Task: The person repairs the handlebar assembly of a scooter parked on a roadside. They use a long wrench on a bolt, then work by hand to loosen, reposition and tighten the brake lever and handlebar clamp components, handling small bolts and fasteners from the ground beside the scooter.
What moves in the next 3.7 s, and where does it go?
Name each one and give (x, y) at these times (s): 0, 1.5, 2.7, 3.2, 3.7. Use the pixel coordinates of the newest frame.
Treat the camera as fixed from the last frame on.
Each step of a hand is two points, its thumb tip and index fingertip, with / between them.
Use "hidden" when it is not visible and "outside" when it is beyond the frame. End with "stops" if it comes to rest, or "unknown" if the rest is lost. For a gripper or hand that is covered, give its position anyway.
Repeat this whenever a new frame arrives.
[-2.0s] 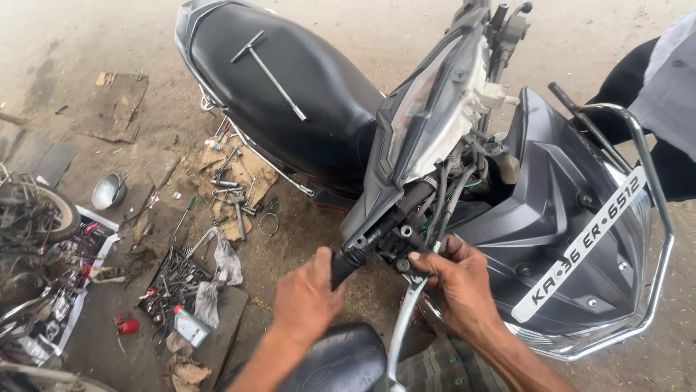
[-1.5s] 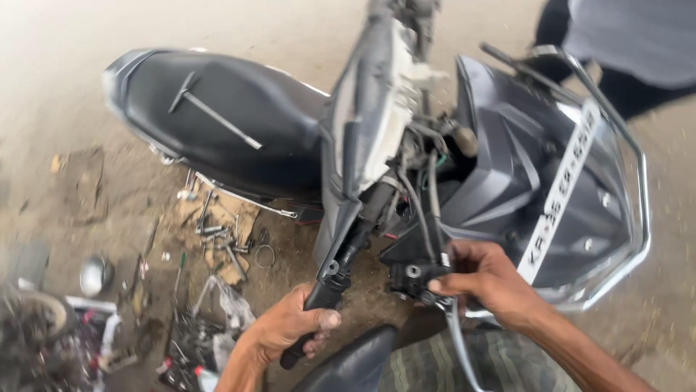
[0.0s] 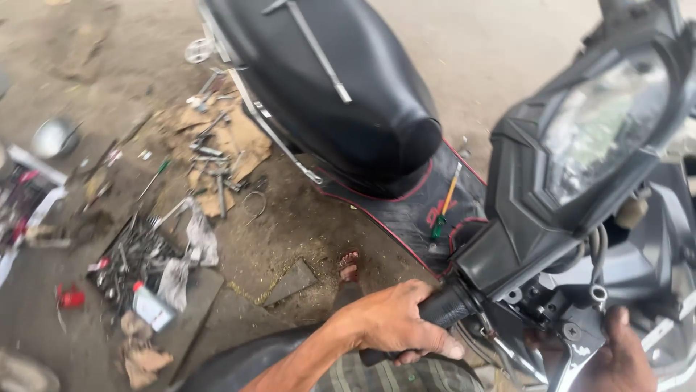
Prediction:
scooter handlebar with instrument cowl and grips: (582, 152) hidden outside outside outside
long yellow screwdriver with green handle: (447, 201) hidden hidden hidden (581, 197)
right hand: (617, 310)/(568, 292) (458, 248)/(465, 241) unknown

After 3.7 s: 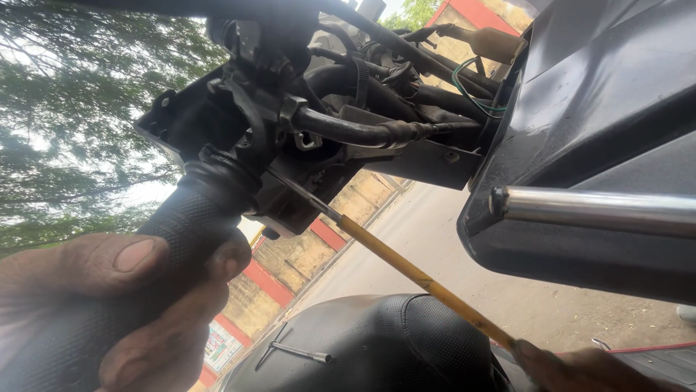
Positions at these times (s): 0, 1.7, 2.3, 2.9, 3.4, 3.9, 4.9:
silver brake lever with black bracket: (261, 27) (261, 27) (261, 27) (216, 344) outside outside outside
scooter handlebar with instrument cowl and grips: (299, 136) (303, 126) (297, 154) (368, 271) (365, 315) (362, 324) (359, 317)
long yellow screwdriver with green handle: (430, 285) hidden hidden hidden hidden outside outside
left hand: (161, 233)/(229, 262) (195, 207)/(251, 216) (232, 350)/(271, 331) outside outside outside outside

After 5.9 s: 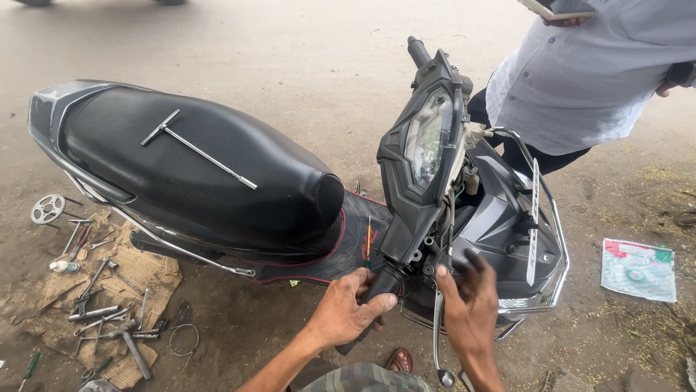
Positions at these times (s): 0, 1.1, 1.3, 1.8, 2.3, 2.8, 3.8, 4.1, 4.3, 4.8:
silver brake lever with black bracket: (440, 286) (450, 276) (446, 272) (453, 260) (472, 261) (478, 263) (528, 260) (489, 263) (486, 260) (473, 273)
scooter handlebar with instrument cowl and grips: (424, 152) (427, 144) (429, 142) (443, 135) (446, 134) (444, 136) (449, 147) (438, 148) (452, 140) (444, 143)
left hand: (395, 296)/(381, 291) (416, 294)/(384, 289) (418, 291)/(392, 285) (413, 288)/(387, 277) (426, 293)/(401, 285) (435, 287)/(409, 282) (459, 308)/(443, 280) (434, 295)/(430, 288) (446, 306)/(438, 273) (459, 339)/(438, 279)
right hand: (436, 271)/(458, 256) (443, 254)/(435, 255) (448, 257)/(437, 256) (445, 260)/(434, 257) (450, 265)/(443, 259) (454, 263)/(448, 256) (464, 273)/(454, 257) (460, 270)/(451, 253) stops

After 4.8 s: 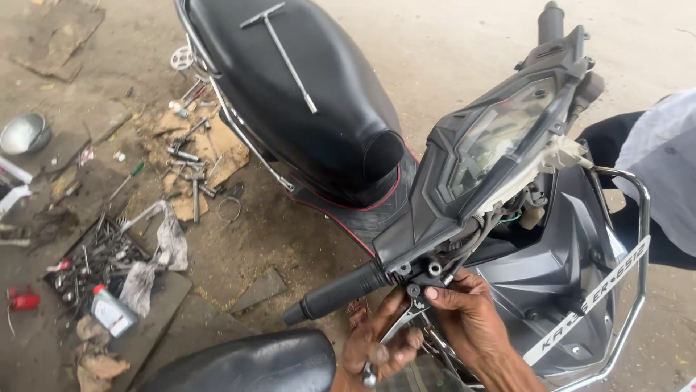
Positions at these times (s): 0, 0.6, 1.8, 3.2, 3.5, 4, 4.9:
silver brake lever with black bracket: (418, 299) (433, 295) (428, 293) (463, 307) (472, 312) (470, 310) (476, 312)
scooter handlebar with instrument cowl and grips: (495, 150) (509, 156) (520, 148) (499, 158) (505, 159) stops
left hand: (384, 355)/(406, 288) (413, 332)/(426, 289) (435, 302)/(426, 293) (482, 328)/(478, 333) (490, 322)/(476, 327) (487, 328)/(471, 330) (457, 325)/(451, 298)
right hand: (430, 291)/(431, 274) (449, 292)/(446, 272) (434, 287)/(433, 265) (480, 299)/(482, 293) (483, 294)/(483, 288) (482, 297)/(477, 289) (489, 294)/(485, 280)

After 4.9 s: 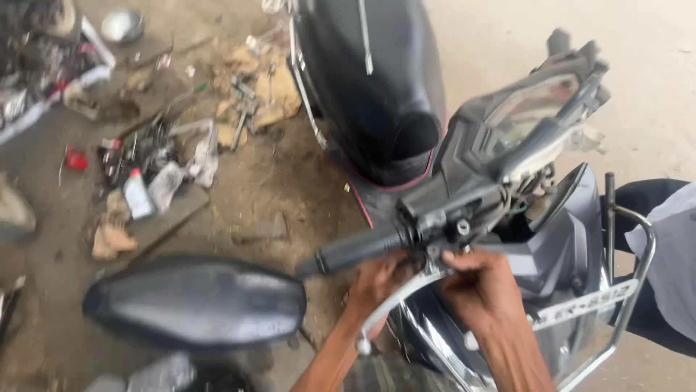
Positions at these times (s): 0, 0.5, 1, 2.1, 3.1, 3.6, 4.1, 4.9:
silver brake lever with black bracket: (435, 265) (434, 262) (454, 275) (459, 274) (461, 296) (460, 288) (448, 277) (452, 270)
small black clamp cover: hidden hidden hidden hidden hidden hidden (562, 326) (515, 275)
left hand: (413, 269)/(418, 248) (411, 256)/(412, 246) (429, 270)/(428, 252) (432, 271)/(427, 260) (428, 286)/(435, 273) (431, 279)/(441, 261) (429, 264)/(434, 229) (425, 269)/(430, 246)
right hand: (453, 253)/(455, 240) (482, 259)/(482, 237) (472, 241)/(477, 220) (480, 253)/(489, 228) (484, 282)/(478, 273) (481, 282)/(476, 267) (544, 328)/(546, 312) (524, 305)/(536, 285)

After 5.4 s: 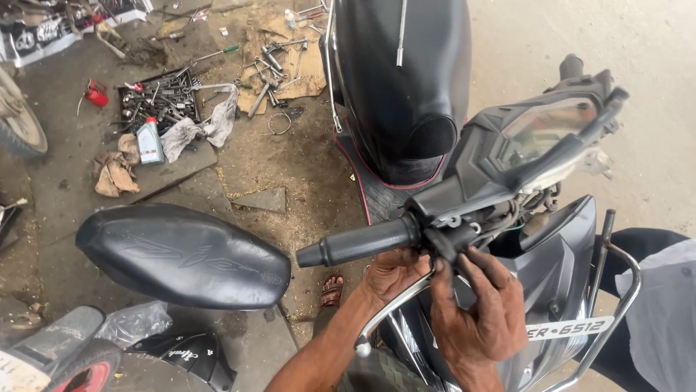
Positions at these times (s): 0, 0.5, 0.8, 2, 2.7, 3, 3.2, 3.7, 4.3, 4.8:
silver brake lever with black bracket: (433, 270) (417, 287) (422, 280) (435, 256) (432, 259) (432, 259) (432, 261) (437, 264) (430, 270) (429, 270)
left hand: (411, 256)/(418, 233) (415, 252)/(428, 226) (415, 250)/(418, 227) (414, 246)/(427, 230) (416, 246)/(416, 231) (415, 246)/(413, 234) (412, 248)/(410, 241) (412, 252)/(407, 244) (416, 248)/(424, 232) (416, 249)/(421, 243)
right hand: (439, 261)/(465, 255) (430, 236)/(452, 236) (434, 240)/(485, 223) (502, 250)/(513, 224) (474, 245)/(467, 202) (469, 242)/(473, 220) (471, 245)/(478, 231) (479, 253)/(473, 232) (435, 256)/(458, 225) (427, 253)/(448, 225)

